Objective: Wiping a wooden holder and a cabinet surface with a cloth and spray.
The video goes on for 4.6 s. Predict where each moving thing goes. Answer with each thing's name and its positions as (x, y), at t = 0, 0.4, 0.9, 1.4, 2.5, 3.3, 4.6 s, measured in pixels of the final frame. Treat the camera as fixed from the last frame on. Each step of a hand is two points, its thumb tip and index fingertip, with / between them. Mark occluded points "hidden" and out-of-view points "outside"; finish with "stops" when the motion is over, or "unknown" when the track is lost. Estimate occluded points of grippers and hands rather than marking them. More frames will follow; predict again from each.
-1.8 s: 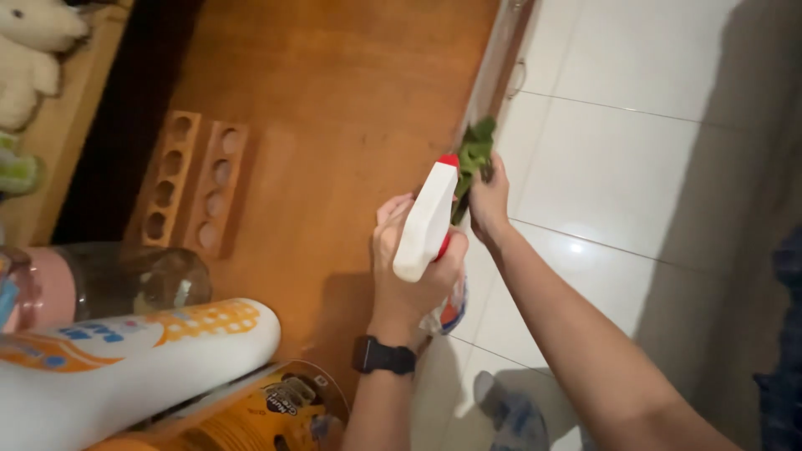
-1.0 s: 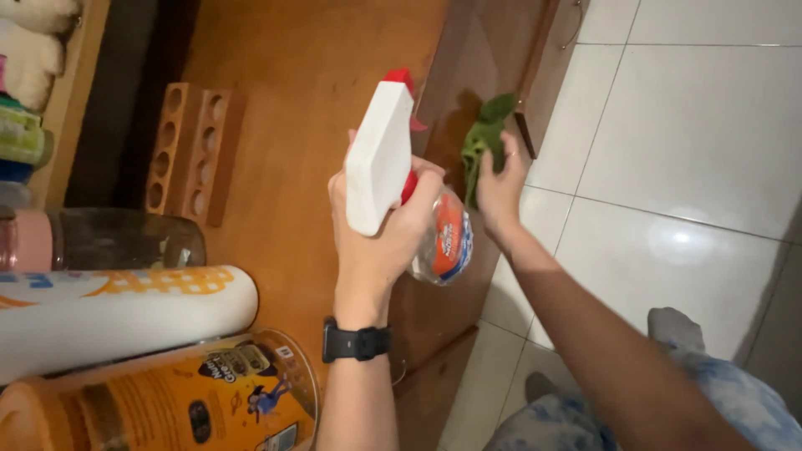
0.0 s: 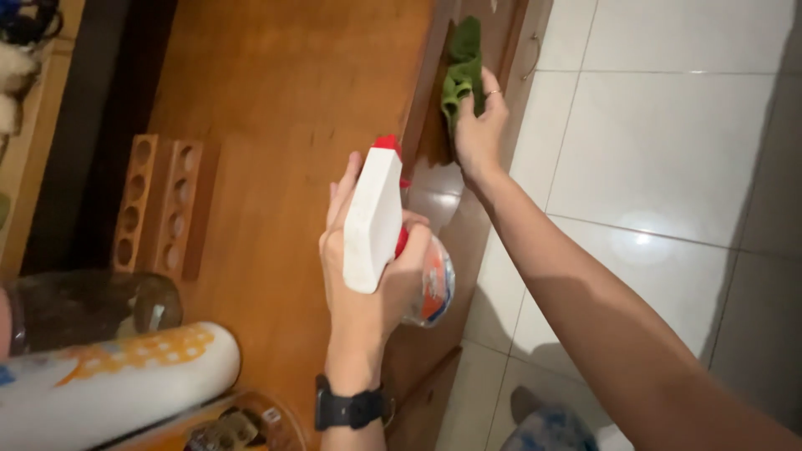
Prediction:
spray bottle with white and red trigger head: (391, 236) (442, 97) outside outside outside outside (402, 419)
green cloth: (461, 78) (458, 64) outside outside outside outside (359, 256)
left hand: (410, 223)/(415, 199) (469, 91)/(450, 29) outside outside outside outside (418, 405)/(403, 386)
right hand: (465, 91)/(466, 65) (462, 87)/(462, 61) (496, 23)/(494, 12) outside outside outside (388, 334)/(380, 315)

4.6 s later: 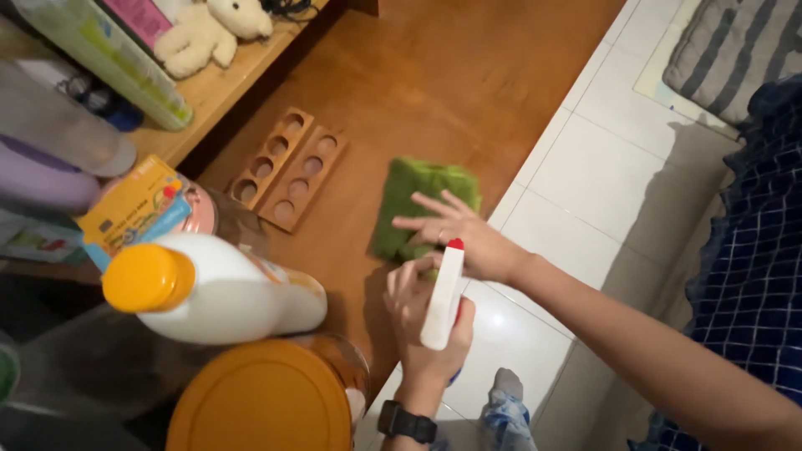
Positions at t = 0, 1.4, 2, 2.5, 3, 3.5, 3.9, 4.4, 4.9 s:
spray bottle with white and red trigger head: (445, 307) (550, 89) (467, 143) (418, 94) (415, 65) outside outside outside outside
green cloth: (426, 207) (543, 32) (438, 64) (352, 26) (486, 55) (592, 4) outside outside outside
left hand: (459, 299)/(459, 280) (568, 77)/(552, 63) (483, 129)/(471, 114) (429, 76)/(427, 62) (433, 50)/(432, 43) outside outside outside outside
right hand: (422, 268)/(417, 256) (532, 82)/(525, 61) (450, 107)/(411, 87) (339, 59)/(318, 36) (480, 101)/(457, 81) (558, 21)/outside outside outside outside

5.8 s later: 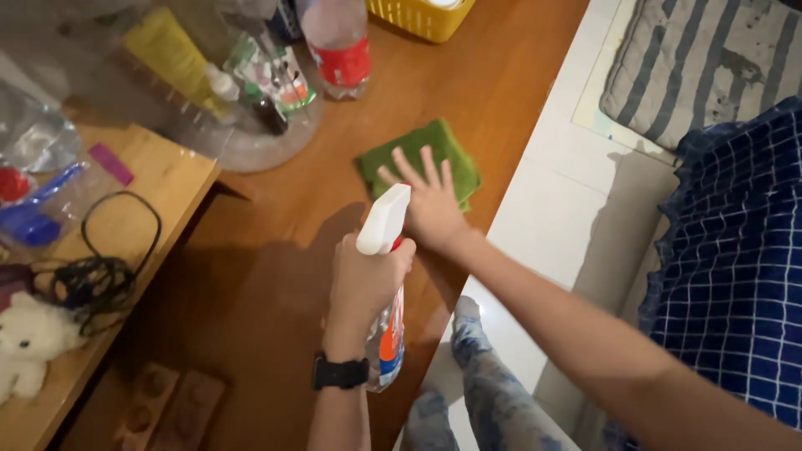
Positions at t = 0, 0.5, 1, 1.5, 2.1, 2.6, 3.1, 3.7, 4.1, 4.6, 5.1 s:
spray bottle with white and red trigger head: (383, 244) (360, 275) (337, 270) (323, 270) (323, 249) (427, 264) (451, 248) (439, 269) (334, 247) (304, 215) (311, 216)
green cloth: (419, 167) (458, 192) (351, 174) (467, 140) (413, 208) (449, 181) (482, 194) (473, 170) (443, 139) (403, 191) (472, 100)
left hand: (406, 245)/(398, 260) (379, 270)/(367, 287) (362, 264)/(361, 285) (345, 265)/(336, 291) (342, 240)/(327, 222) (446, 258)/(435, 245) (460, 250)/(452, 236) (458, 261)/(450, 238) (355, 223)/(342, 196) (327, 201)/(319, 193) (327, 194)/(310, 170)
right hand: (398, 203)/(385, 166) (452, 219)/(440, 188) (330, 207)/(310, 179) (442, 142)/(444, 114) (406, 213)/(398, 187) (494, 166)/(459, 154) (524, 178)/(489, 170) (519, 150)/(479, 142) (452, 127)/(447, 106) (376, 239)/(352, 215) (432, 100)/(433, 70)

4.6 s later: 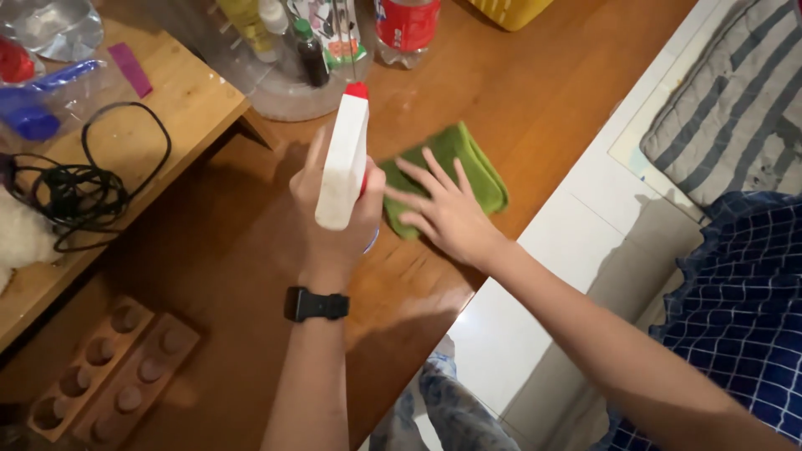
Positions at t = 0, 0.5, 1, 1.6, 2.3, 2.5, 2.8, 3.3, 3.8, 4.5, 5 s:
spray bottle with white and red trigger head: (345, 173) (352, 176) (362, 157) (366, 162) (394, 138) (398, 137) (401, 134) (374, 141) (258, 220) (245, 229) (235, 224)
green cloth: (442, 179) (532, 105) (457, 175) (510, 90) (515, 135) (554, 157) (586, 90) (501, 211) (442, 144) (478, 170) (404, 249)
left hand: (372, 165)/(366, 154) (374, 157)/(364, 125) (386, 144)/(376, 115) (391, 144)/(379, 111) (417, 130)/(404, 83) (418, 125)/(409, 84) (423, 127)/(410, 79) (398, 132)/(394, 113) (291, 202)/(270, 161) (269, 218)/(251, 179) (259, 214)/(237, 190)
right hand: (402, 222)/(384, 191) (491, 95)/(500, 65) (420, 213)/(404, 180) (473, 82)/(483, 53) (484, 163)/(474, 138) (542, 195)/(529, 170) (546, 81)/(553, 59) (486, 250)/(468, 224) (402, 147)/(407, 126) (448, 181)/(444, 153) (390, 289)/(369, 261)

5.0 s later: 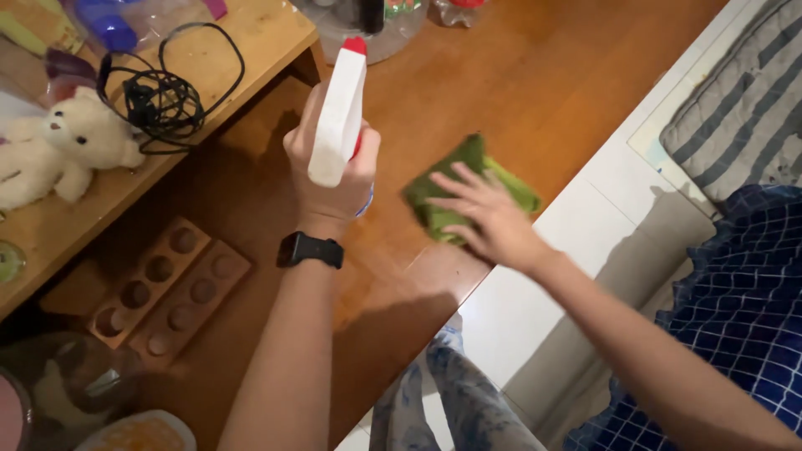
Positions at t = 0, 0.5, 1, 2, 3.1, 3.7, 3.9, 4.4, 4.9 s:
spray bottle with white and red trigger head: (341, 129) (343, 123) (344, 127) (292, 289) (202, 405) (216, 410) (223, 400) (216, 400) (222, 393)
green cloth: (469, 193) (456, 116) (529, 176) (424, 176) (391, 319) (332, 267) (398, 296) (310, 212) (438, 231)
left hand: (361, 123)/(352, 93) (361, 125)/(348, 87) (361, 128)/(351, 93) (310, 267)/(291, 242) (224, 369)/(178, 352) (240, 378)/(188, 363) (241, 373)/(193, 359) (234, 376)/(193, 356) (238, 361)/(204, 341)
right hand: (448, 230)/(433, 200) (420, 118)/(424, 87) (516, 198)/(503, 166) (394, 187)/(390, 149) (408, 348)/(363, 343) (313, 307)/(279, 284) (414, 329)/(372, 317) (293, 232)/(267, 196) (440, 256)/(415, 228)

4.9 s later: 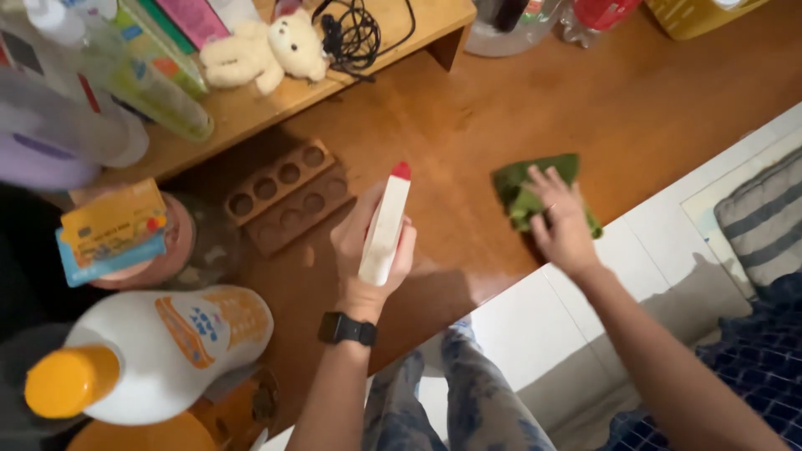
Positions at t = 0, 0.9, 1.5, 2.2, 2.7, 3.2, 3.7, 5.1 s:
spray bottle with white and red trigger head: (386, 229) (682, 124) (771, 110) outside outside outside outside outside
green cloth: (544, 194) (768, 131) (781, 137) outside outside outside outside outside
left hand: (399, 213)/(395, 183) (702, 123)/(720, 91) (791, 112)/outside outside outside outside outside outside
right hand: (536, 217)/(525, 185) (747, 141)/(761, 107) (763, 171)/(752, 140) (760, 140)/(764, 107) outside outside outside outside

